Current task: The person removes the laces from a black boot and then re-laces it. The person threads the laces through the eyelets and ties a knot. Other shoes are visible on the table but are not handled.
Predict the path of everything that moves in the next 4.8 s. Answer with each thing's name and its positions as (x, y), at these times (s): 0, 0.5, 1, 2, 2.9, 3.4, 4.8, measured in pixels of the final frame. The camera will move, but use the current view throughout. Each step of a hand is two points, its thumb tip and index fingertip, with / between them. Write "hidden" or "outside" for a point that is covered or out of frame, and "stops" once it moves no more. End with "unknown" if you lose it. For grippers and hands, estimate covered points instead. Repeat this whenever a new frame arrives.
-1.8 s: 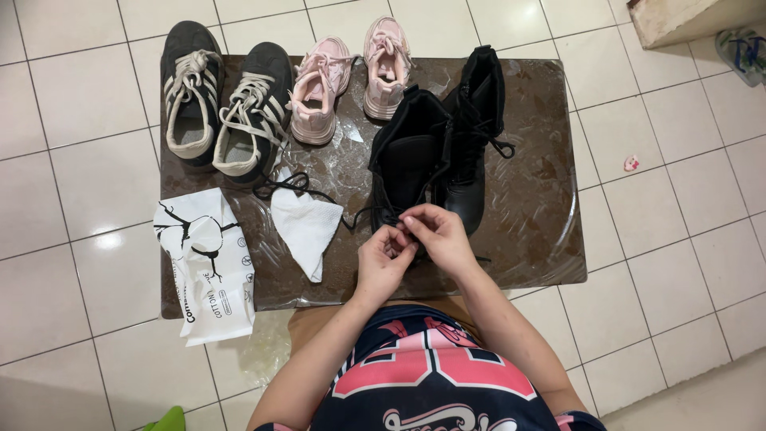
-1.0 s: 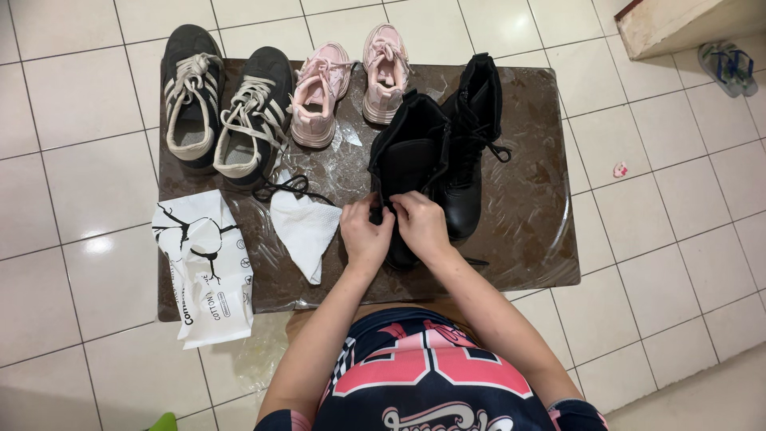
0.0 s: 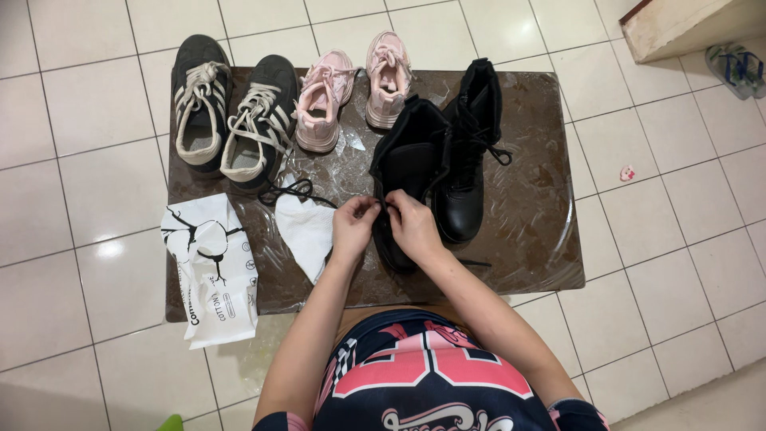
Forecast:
black shoelace: (381, 206) (362, 206) (358, 213) (372, 208) stops
left hand: (377, 207)/(378, 204) (321, 192)/(328, 190) (331, 209)/(320, 180) (370, 208)/(367, 194) (370, 207)/(367, 202) (367, 203)/(365, 194) (391, 243)/(387, 243)
right hand: (391, 208)/(390, 201) (398, 217)/(397, 205) (412, 230)/(415, 218) (405, 228)/(404, 210) (404, 234)/(417, 207) stops

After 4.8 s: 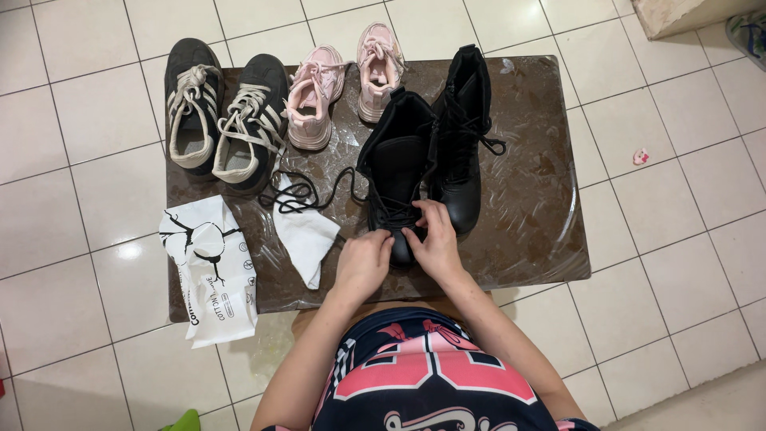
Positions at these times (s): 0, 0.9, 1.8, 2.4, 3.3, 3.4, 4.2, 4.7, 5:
black boot: (397, 175) (401, 166) (401, 166) (401, 166) (401, 166) (401, 166) (398, 154) stops
black shoelace: (371, 206) (370, 217) (416, 266) (403, 210) (404, 219) (404, 218) (408, 188) stops
left hand: (391, 239)/(388, 240) (341, 260)/(347, 242) (411, 275)/(408, 269) (458, 277)/(445, 248) (422, 252)/(422, 234) (418, 239)/(419, 226) (405, 201)/(406, 186) stops
right hand: (406, 231)/(414, 202) (429, 254)/(435, 247) (617, 255)/(608, 252) (438, 272)/(442, 247) (421, 243)/(429, 235) (421, 233)/(431, 225) (417, 207)/(421, 184) (425, 203)/(422, 187) (424, 203)/(420, 187)

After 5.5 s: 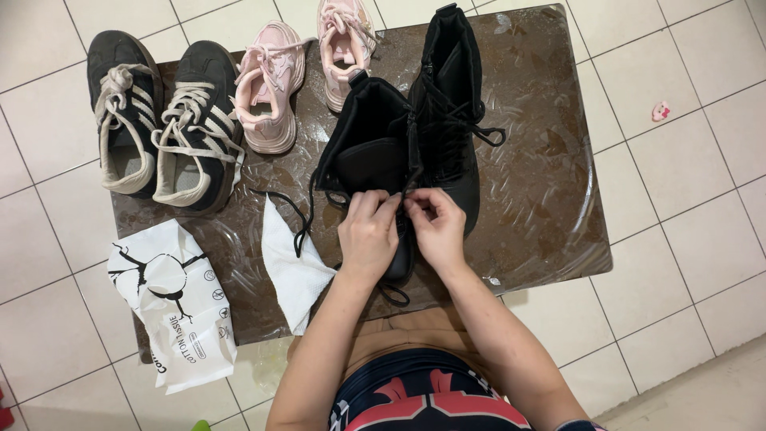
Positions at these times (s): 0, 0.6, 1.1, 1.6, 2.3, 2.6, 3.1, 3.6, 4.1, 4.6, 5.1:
black boot: (373, 168) (373, 179) (373, 188) (374, 187) (371, 187) (377, 184) stops
black shoelace: (400, 198) (400, 202) (395, 209) (401, 204) (395, 208) (389, 215) (385, 209) (382, 208) (382, 211) (384, 212) (389, 209)
left hand: (393, 208)/(398, 193) (339, 219)/(331, 193) (363, 212)/(338, 196) (363, 212)/(341, 195) (338, 211)/(324, 189) (351, 218)/(347, 202) (338, 210)/(336, 206) (335, 208)/(338, 207) (350, 226)/(347, 220) (375, 230)/(374, 222) (382, 223)/(378, 218)
right hand: (409, 201)/(410, 195) (539, 189)/(553, 178) (432, 207)/(436, 203) (506, 197)/(511, 179) (467, 201)/(469, 191) (412, 211)/(412, 195) (419, 203)/(421, 201) (414, 209)/(414, 202) (404, 227)/(409, 212) (399, 232)/(397, 221) (400, 219)/(400, 211)

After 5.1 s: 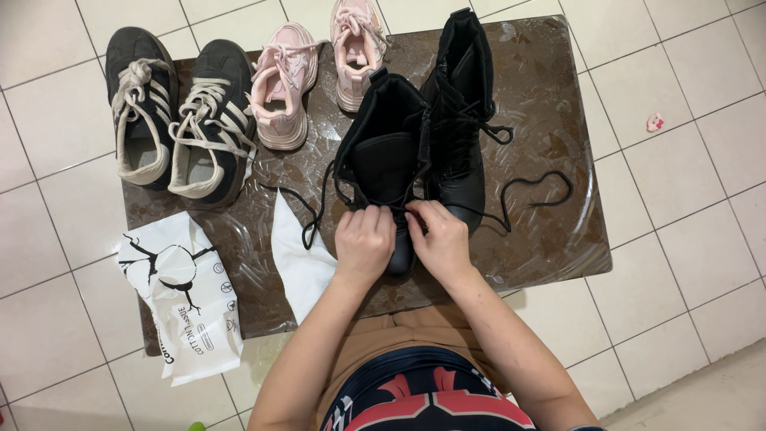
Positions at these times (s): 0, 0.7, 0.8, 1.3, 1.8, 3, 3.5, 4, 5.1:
black boot: (385, 172) (386, 177) (386, 177) (386, 177) (385, 181) (398, 203) (398, 201) (390, 186) (387, 187)
left hand: (390, 217)/(387, 212) (374, 213)/(369, 210) (362, 209)/(357, 198) (354, 204)/(351, 200) (386, 228)/(351, 198) (421, 145)/(408, 146) (419, 124)/(402, 104) (375, 224)/(360, 205) (251, 219)/(232, 209)
right hand: (409, 212)/(409, 204) (412, 207)/(416, 203) (419, 201)/(423, 193) (423, 201)/(427, 198) (411, 230)/(418, 208) (388, 277)/(379, 242) (388, 278)/(378, 241) (420, 216)/(422, 208) (547, 191)/(557, 180)

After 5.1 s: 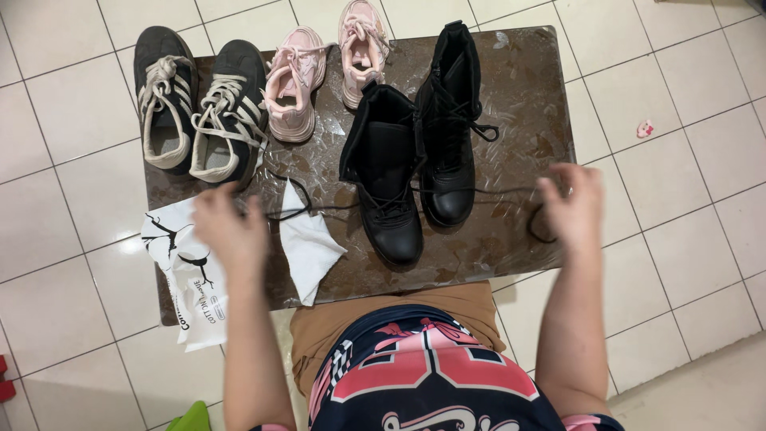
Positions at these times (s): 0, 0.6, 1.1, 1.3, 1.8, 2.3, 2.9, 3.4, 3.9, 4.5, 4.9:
white tissue: (308, 245) (255, 235) (266, 244) stops
left hand: (256, 199)/(238, 189) (304, 233)/(303, 223) (353, 206)/(350, 205) (355, 208)/(350, 209) (324, 215)/(310, 199) (382, 160)/(367, 124) (394, 134)/(378, 116) (370, 142)/(353, 139) (367, 148)/(353, 149) (343, 158)/(333, 158) (343, 190)/(333, 170)
right hand: (536, 182)/(546, 173) (411, 202)/(415, 185) (415, 192)/(418, 190) (422, 191)/(425, 189) (515, 195)/(519, 196) (417, 165)/(419, 120) (397, 153)/(410, 121) (407, 157)/(419, 154) (406, 158)/(418, 159) (404, 187)/(410, 172) (400, 197)/(403, 185)

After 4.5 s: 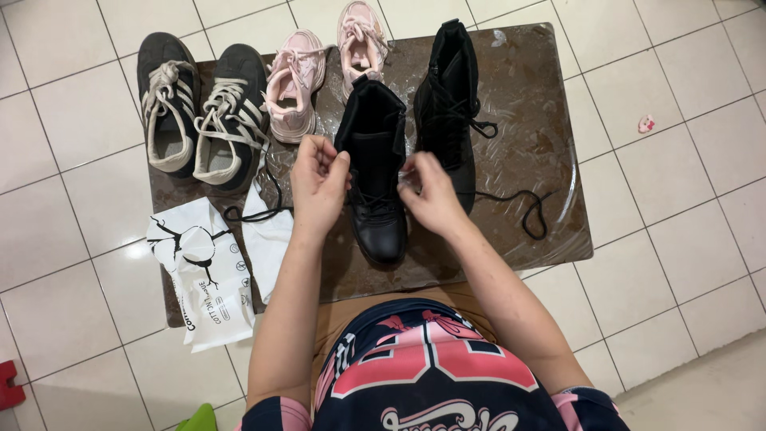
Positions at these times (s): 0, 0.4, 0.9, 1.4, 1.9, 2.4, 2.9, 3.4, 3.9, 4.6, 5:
black boot: (375, 170) (371, 170) (373, 167) (392, 173) (384, 168) stops
black shoelace: (377, 200) (374, 200) (377, 196) (392, 199) (393, 196) (396, 203) (386, 203) (391, 229) (414, 231) (387, 210) (390, 191)
left hand: (342, 156)/(332, 157) (343, 188)/(333, 169) (338, 201)/(337, 202) (357, 199)/(362, 206) (364, 198)/(358, 185) (433, 273)/(437, 265) (368, 205)/(357, 213) (409, 244)/(401, 246) (403, 222)/(416, 201) (375, 145)/(400, 137) (377, 40)/(383, 31)
right hand: (403, 183)/(408, 169) (400, 194)/(402, 182) (413, 188)/(416, 187) (424, 194)/(424, 197) (434, 207)/(437, 209) (419, 204)/(407, 212) (409, 196)/(398, 210) (403, 194)/(398, 212) (425, 213)/(421, 235) (400, 213)/(377, 205) (398, 277)/(387, 277)

